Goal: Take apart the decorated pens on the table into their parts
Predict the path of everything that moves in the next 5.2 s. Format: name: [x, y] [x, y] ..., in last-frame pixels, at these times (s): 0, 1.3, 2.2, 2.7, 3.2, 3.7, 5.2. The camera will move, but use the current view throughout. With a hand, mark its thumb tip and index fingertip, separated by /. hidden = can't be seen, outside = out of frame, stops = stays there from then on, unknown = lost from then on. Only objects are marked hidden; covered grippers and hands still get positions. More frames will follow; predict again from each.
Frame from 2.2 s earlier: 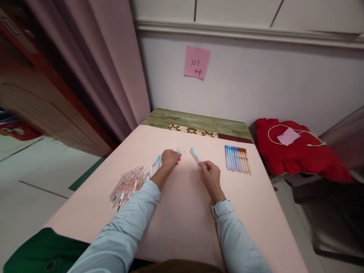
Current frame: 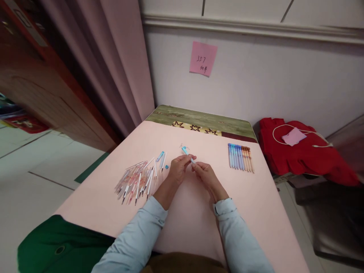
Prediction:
light blue pen: [191, 159] [200, 160] [199, 158] [199, 159] [178, 170] hidden [168, 172]
light blue pen top: hidden [174, 142] [184, 145] [166, 141] [165, 152] hidden hidden
left hand: [192, 156]/[192, 157] [182, 146]/[179, 149] [191, 148]/[190, 150] [172, 147]/[168, 150] [169, 155]/[163, 160] [183, 149]/[184, 146] [161, 148]/[159, 151]
right hand: [193, 164]/[193, 171] [200, 161]/[200, 162] [201, 158]/[199, 160] [201, 160]/[200, 165] [179, 171]/[180, 168] [199, 162]/[202, 161] [229, 158]/[235, 156]

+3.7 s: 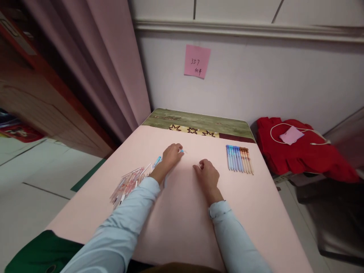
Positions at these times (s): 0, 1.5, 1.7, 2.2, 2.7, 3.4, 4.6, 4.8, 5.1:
periwinkle blue pen: [228, 158] [228, 158] [225, 150] [187, 167] [189, 165] [186, 175] [181, 167] [182, 169] [183, 170]
left hand: [180, 153]/[182, 150] [158, 153]/[156, 156] [161, 149]/[160, 151] [184, 153]/[187, 154] [190, 158]/[191, 160] [178, 152]/[177, 151] [180, 158]/[180, 162] [179, 157]/[178, 160] [179, 156]/[179, 159]
right hand: [197, 165]/[201, 164] [228, 160]/[234, 157] [229, 157]/[232, 156] [188, 168]/[186, 172] [190, 166]/[189, 174] [187, 175]/[184, 183] [179, 170]/[180, 174] [185, 167]/[178, 178] [187, 167]/[182, 177]

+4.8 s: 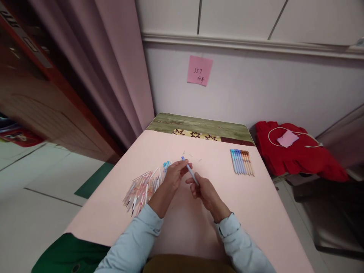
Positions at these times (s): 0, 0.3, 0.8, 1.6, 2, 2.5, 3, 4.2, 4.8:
left hand: [188, 161]/[187, 165] [188, 161]/[188, 163] [189, 161]/[189, 163] [189, 161]/[189, 163] [190, 158]/[188, 165] [196, 166]/[199, 166] [198, 167]/[198, 172] [198, 170]/[199, 173] [197, 166]/[203, 171]
right hand: [195, 171]/[188, 181] [196, 170]/[191, 180] [194, 173]/[193, 179] [195, 173]/[192, 178] [194, 175]/[194, 179] [199, 172]/[198, 184] [199, 172]/[196, 183] [196, 177]/[196, 188] [200, 176]/[197, 182]

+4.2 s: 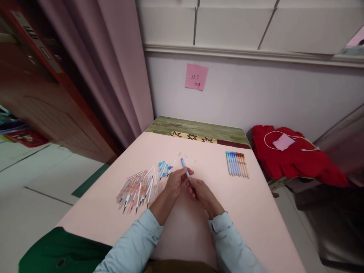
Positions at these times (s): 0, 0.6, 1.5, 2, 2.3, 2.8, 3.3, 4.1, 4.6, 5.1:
periwinkle blue pen: [188, 174] [190, 173] [190, 174] [191, 173] [191, 171] [194, 176] [199, 173] [194, 170] [194, 172] [196, 168]
periwinkle pen top: hidden hidden hidden hidden hidden [178, 162] [180, 157] [176, 167] [174, 173] [174, 173]
left hand: [189, 168]/[191, 172] [188, 165]/[194, 170] [191, 169]/[193, 173] [191, 168]/[192, 171] [191, 166]/[190, 170] [186, 164]/[186, 167] [186, 162]/[183, 166] [185, 167]/[182, 168] [174, 152]/[173, 155] [180, 152]/[180, 154]
right hand: [188, 176]/[188, 187] [191, 174]/[189, 181] [189, 177]/[190, 184] [193, 173]/[192, 182] [191, 175]/[192, 180] [193, 178]/[195, 178] [199, 174]/[201, 174] [196, 171]/[195, 173] [196, 173]/[195, 175] [198, 171]/[198, 169]

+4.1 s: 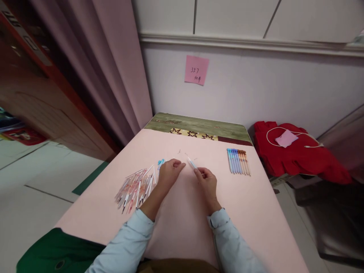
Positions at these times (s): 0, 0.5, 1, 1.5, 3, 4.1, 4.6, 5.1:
periwinkle blue pen: [195, 168] [194, 170] [196, 166] [179, 171] hidden hidden hidden hidden
sky blue pen: [229, 161] [229, 161] [229, 161] [229, 161] [185, 165] [193, 164] [191, 171] [188, 170]
white pen refill: hidden [178, 158] [186, 158] [198, 155] stops
left hand: [186, 165]/[182, 166] [174, 150]/[173, 152] [180, 149]/[180, 151] [158, 157]/[159, 156] [185, 156]/[185, 157] [189, 155]/[191, 158] [188, 164]/[195, 164] [190, 165]/[190, 168]
right hand: [197, 169]/[196, 171] [196, 171]/[195, 173] [199, 169]/[199, 167] [183, 174]/[184, 175] [190, 175]/[191, 178] [197, 172]/[197, 176] [193, 172]/[191, 178] [188, 175]/[189, 183]

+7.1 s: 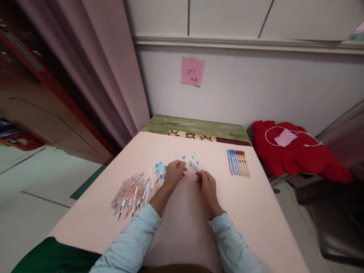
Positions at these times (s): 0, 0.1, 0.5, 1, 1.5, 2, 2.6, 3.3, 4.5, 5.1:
sky blue pen: [196, 168] [194, 170] [187, 176] [195, 170] [184, 183] [172, 178] [167, 176] hidden hidden hidden
pale blue pen: [230, 162] [230, 162] [230, 162] [230, 162] [230, 162] [230, 162] [230, 162] [230, 162] [230, 162] [200, 156]
white pen refill: hidden hidden [178, 168] [180, 163] [183, 161] [183, 161] [183, 161] [183, 159] [196, 162] [196, 162]
left hand: [188, 162]/[187, 165] [187, 164]/[188, 165] [174, 163]/[175, 165] [179, 153]/[177, 157] [184, 171]/[184, 174] [160, 162]/[165, 161] [167, 167]/[169, 165] [179, 177]/[182, 171] [172, 179]/[173, 179] [178, 164]/[180, 167]
right hand: [202, 170]/[197, 176] [199, 171]/[194, 178] [189, 179]/[191, 180] [200, 172]/[196, 178] [185, 182]/[183, 186] [180, 178]/[177, 181] [170, 178]/[170, 171] [187, 163]/[189, 165] [229, 165]/[234, 166] [205, 171]/[204, 173]

